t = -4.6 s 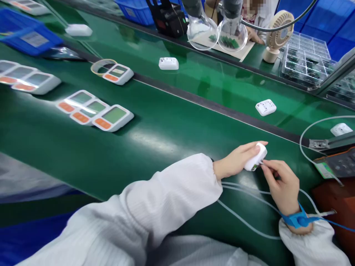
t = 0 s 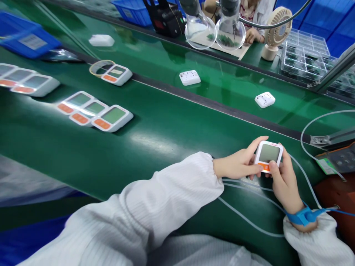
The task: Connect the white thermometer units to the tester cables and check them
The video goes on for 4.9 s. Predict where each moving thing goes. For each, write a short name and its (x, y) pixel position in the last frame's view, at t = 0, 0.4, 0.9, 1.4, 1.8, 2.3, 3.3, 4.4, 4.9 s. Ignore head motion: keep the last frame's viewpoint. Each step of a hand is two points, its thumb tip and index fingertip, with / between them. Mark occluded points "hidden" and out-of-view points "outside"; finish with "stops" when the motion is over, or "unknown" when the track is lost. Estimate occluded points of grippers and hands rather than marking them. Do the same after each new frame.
white thermometer with orange buttons: (268, 157) (268, 156) (268, 156) (268, 156) (268, 156) (268, 156) (276, 149) (279, 144) (279, 144)
white thermometer with orange buttons: (113, 119) (113, 119) (113, 119) (113, 119) (113, 119) (113, 119) (113, 119) (170, 121) (254, 157)
translucent grey tester cable: (297, 163) (296, 164) (297, 164) (297, 164) (297, 164) (297, 164) (287, 142) (298, 145) (298, 145)
translucent grey tester cable: (243, 183) (243, 183) (243, 183) (243, 183) (243, 183) (243, 183) (243, 183) (246, 160) (270, 162)
left hand: (269, 171)/(268, 137) (267, 168)/(268, 138) (267, 168)/(268, 138) (266, 168)/(268, 138) (266, 168)/(268, 138) (266, 168)/(268, 138) (263, 164)/(262, 135) (183, 127)/(171, 111) (260, 149)/(266, 142)
right hand: (270, 162)/(276, 146) (269, 161)/(276, 144) (269, 161)/(277, 145) (269, 161)/(277, 145) (269, 161)/(277, 145) (269, 161)/(276, 145) (286, 153)/(290, 143) (264, 170)/(249, 157) (278, 165)/(271, 162)

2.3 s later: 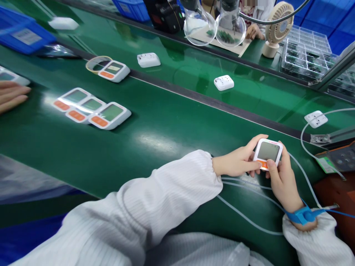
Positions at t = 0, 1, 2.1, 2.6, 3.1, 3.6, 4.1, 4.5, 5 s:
white thermometer with orange buttons: (268, 154) (276, 148) (279, 142) stops
white thermometer with orange buttons: (110, 116) (110, 116) (168, 118) (254, 156) (256, 161) (256, 162) stops
translucent grey tester cable: (297, 163) (287, 141) (298, 144) stops
translucent grey tester cable: (242, 181) (242, 181) (245, 158) (269, 161) (267, 166) stops
left hand: (266, 166)/(268, 136) (263, 163)/(262, 134) (182, 125)/(169, 109) (260, 148)/(266, 140) (267, 152)/(270, 148) (262, 149)/(268, 146) (262, 149)/(269, 147) (262, 150)/(269, 148) (262, 152)/(269, 148)
right hand: (268, 160)/(276, 144) (286, 152)/(290, 142) (264, 169)/(248, 155) (278, 164)/(271, 161) (267, 164)/(266, 164) (266, 165)/(265, 164) (266, 166)/(266, 166) (266, 166)/(266, 169) (264, 166)/(264, 170)

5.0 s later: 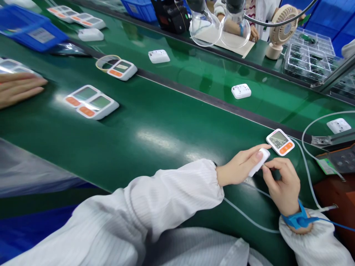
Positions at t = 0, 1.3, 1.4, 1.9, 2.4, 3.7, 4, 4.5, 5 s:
white thermometer with orange buttons: (259, 163) (260, 163) (259, 163) (260, 158) (266, 160) stops
translucent grey tester cable: (267, 166) (267, 168) (267, 167) (291, 166) stops
left hand: (264, 151)/(271, 148) (266, 155)/(270, 150) (264, 154)/(269, 147) (271, 160)/(262, 136) (268, 173)/(270, 140) (268, 172)/(271, 144) stops
right hand: (265, 165)/(265, 169) (266, 167)/(265, 171) (265, 166)/(264, 169) (259, 167)/(265, 148) (271, 162)/(273, 147) stops

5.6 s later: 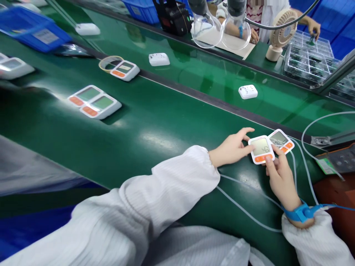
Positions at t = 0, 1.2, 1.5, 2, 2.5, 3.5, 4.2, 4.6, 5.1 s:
white thermometer with orange buttons: (261, 149) (256, 144) stops
white thermometer with orange buttons: (101, 106) (176, 109) (233, 136) (247, 156) (255, 173) (251, 169) (252, 170) stops
translucent grey tester cable: (247, 185) (266, 158) (272, 151) (275, 160) (269, 172) (264, 172) (264, 176) stops
left hand: (255, 148)/(255, 131) (190, 114)/(180, 100) (234, 120)/(242, 116) (255, 154)/(265, 143) (268, 183)/(272, 171) (261, 159)/(270, 154) (263, 160)/(270, 155) (262, 165)/(269, 155) (262, 164)/(272, 156)
right hand: (268, 157)/(270, 147) (278, 170)/(267, 166) (282, 164)/(274, 155) (274, 160)/(272, 161) (269, 166)/(262, 153) (263, 170)/(262, 173) (261, 172)/(260, 177) (260, 174)/(259, 180) (263, 176)/(261, 180)

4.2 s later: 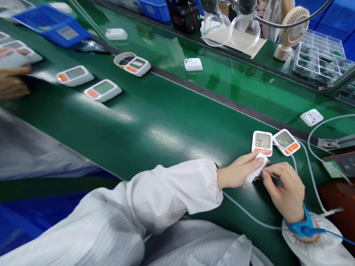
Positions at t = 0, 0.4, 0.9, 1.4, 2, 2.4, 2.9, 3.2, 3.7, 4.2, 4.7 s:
white thermometer with orange buttons: (257, 168) (257, 170) (257, 169) (257, 169) (256, 167) (262, 166) (268, 163) stops
translucent grey tester cable: (269, 174) (269, 176) (269, 175) (268, 175) (267, 171) (291, 168) stops
left hand: (268, 158)/(274, 155) (268, 163)/(274, 155) (268, 162)/(277, 155) (268, 159)/(274, 155) (265, 161)/(272, 150) (268, 167)/(267, 143) (270, 179)/(274, 146) stops
right hand: (265, 170)/(264, 175) (265, 172)/(263, 178) (267, 175)/(265, 178) (266, 172)/(264, 177) (267, 171)/(265, 172) (263, 172)/(278, 149) (275, 167)/(277, 149) stops

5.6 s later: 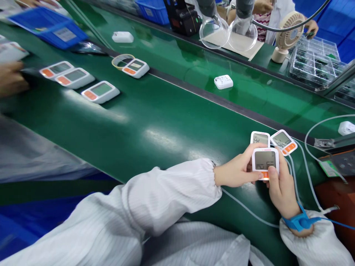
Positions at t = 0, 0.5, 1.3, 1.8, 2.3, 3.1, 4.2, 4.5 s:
white thermometer with orange buttons: (265, 164) (265, 165) (282, 171) stops
white thermometer with orange buttons: (100, 92) (100, 92) (100, 92) (100, 92) (130, 97) (253, 150) (248, 154) (251, 164)
translucent grey tester cable: (289, 168) (289, 168) (314, 170) (307, 161) stops
translucent grey tester cable: (242, 205) (242, 205) (242, 205) (230, 194) (224, 203) hidden (240, 187) (264, 169)
left hand: (268, 178)/(270, 149) (266, 180)/(270, 149) (258, 155)/(263, 148) (165, 106)/(156, 95) (147, 101)/(135, 92) (253, 146)/(257, 131) (255, 153)/(262, 140) (260, 162)/(269, 151)
right hand: (271, 167)/(273, 149) (269, 168)/(276, 148) (285, 168)/(292, 157) (237, 196)/(234, 182) (242, 187)/(231, 185) (245, 189)/(229, 180) (248, 189)/(245, 189) (269, 172)/(266, 170)

